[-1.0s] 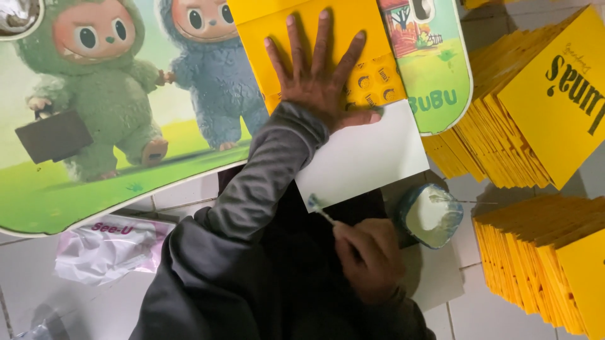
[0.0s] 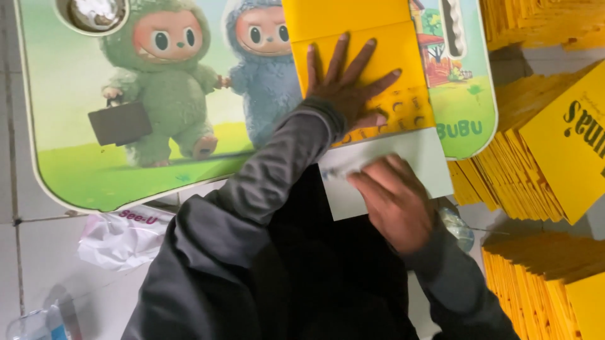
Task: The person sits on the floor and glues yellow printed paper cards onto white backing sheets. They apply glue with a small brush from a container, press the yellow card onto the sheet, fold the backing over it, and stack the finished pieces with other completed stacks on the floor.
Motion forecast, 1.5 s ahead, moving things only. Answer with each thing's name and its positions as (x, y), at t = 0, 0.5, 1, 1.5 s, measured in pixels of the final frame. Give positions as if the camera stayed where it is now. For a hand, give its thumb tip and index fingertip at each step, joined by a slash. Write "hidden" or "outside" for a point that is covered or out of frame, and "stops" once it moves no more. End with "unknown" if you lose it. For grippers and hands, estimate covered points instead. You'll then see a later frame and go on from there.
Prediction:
small glue brush: (344, 173) (342, 152) (430, 245) (371, 184)
yellow printed card with white flap: (364, 99) (365, 95) (356, 121) (367, 101)
left hand: (385, 121)/(393, 71) (383, 116)/(392, 71) (382, 118)/(383, 93) (382, 61)/(351, 81)
right hand: (362, 186)/(349, 174) (357, 160)/(348, 152) (424, 255)/(420, 220) (383, 188)/(373, 179)

